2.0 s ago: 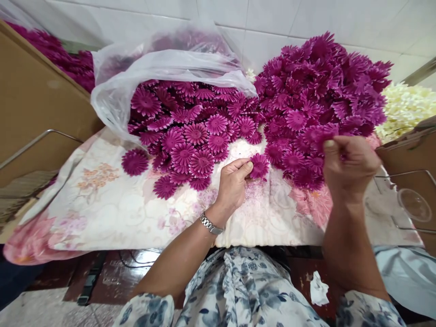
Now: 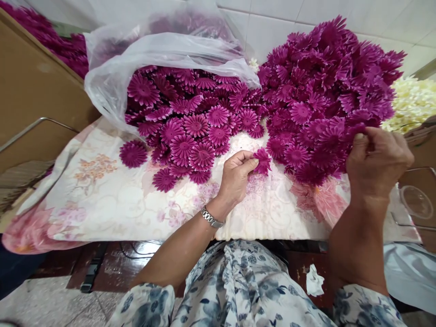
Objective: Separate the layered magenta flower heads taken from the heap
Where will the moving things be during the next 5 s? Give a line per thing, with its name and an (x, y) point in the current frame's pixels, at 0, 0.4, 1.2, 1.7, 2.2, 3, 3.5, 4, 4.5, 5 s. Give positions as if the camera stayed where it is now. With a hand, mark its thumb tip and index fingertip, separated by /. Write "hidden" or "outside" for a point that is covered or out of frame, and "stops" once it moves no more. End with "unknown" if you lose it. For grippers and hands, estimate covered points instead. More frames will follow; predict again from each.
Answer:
layered magenta flower head: (262, 163) (262, 162) (263, 166) (255, 159) (260, 160) (267, 167) (269, 167) (271, 167) (269, 164) (262, 164)
left hand: (260, 161)/(255, 161) (262, 165)/(256, 160) (262, 159)/(256, 162) (253, 153)/(249, 156) (260, 155)/(252, 155) (270, 164)/(265, 162) (270, 166)/(270, 164) (269, 163)/(272, 162) (267, 156)/(269, 170) (264, 158)/(264, 156)
right hand: (352, 138)/(352, 131) (269, 159)/(270, 155) (302, 150)/(297, 158) (302, 166)/(305, 155) (358, 146)/(359, 144) (269, 165)/(273, 167) (269, 171)/(273, 167) (269, 171)/(270, 171) (271, 164)/(279, 169) (269, 167)/(265, 161)

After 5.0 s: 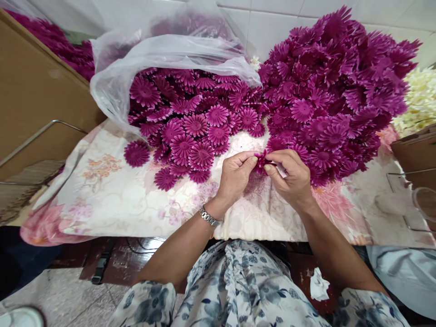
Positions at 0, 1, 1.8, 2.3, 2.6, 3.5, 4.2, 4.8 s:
layered magenta flower head: (260, 163) (261, 161) (262, 167) (263, 163) (264, 164) (269, 168) (272, 168) (277, 172)
left hand: (262, 157)/(262, 155) (258, 154)/(257, 156) (262, 163)/(265, 164) (262, 159)/(260, 160) (262, 160)/(261, 159) (257, 160)/(263, 154) (274, 169)/(267, 172) (270, 172)/(267, 168)
right hand: (267, 166)/(263, 161) (316, 150)/(318, 150) (264, 165)/(264, 166) (362, 141)/(363, 135) (279, 160)/(280, 151) (272, 165)/(272, 167) (276, 159)/(286, 177) (347, 139)/(344, 139)

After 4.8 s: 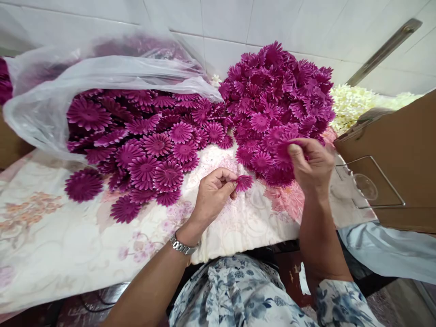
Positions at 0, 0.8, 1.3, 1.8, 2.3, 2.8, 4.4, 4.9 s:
layered magenta flower head: (243, 183) (309, 143) hidden hidden hidden hidden hidden hidden
layered magenta flower head: (181, 133) (181, 133) (181, 133) (176, 135) (164, 155) (211, 184) (222, 176) (219, 171)
left hand: (237, 183)/(234, 180) (237, 180)/(238, 178) (215, 189)/(225, 190) (125, 199)/(133, 182) (108, 181)/(121, 161) (212, 175)/(216, 173) (210, 161)/(230, 165) (211, 163)/(226, 165)
right hand: (293, 146)/(292, 145) (310, 147)/(304, 141) (223, 158)/(220, 153) (176, 137)/(167, 131) (156, 155)/(151, 145) (228, 197)/(226, 166) unknown

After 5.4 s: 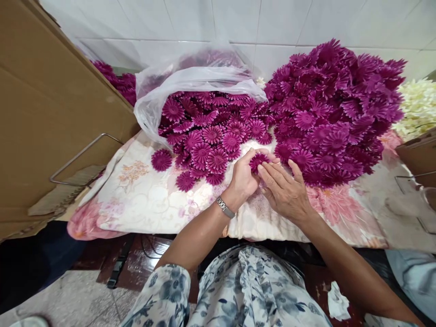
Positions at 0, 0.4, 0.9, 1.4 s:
left hand: (258, 150)/(266, 153) (250, 145)/(257, 159) (242, 139)/(249, 147) (246, 149)/(242, 138)
right hand: (263, 186)/(259, 167) (253, 194)/(250, 173) (277, 171)/(268, 156) (239, 133)/(232, 125)

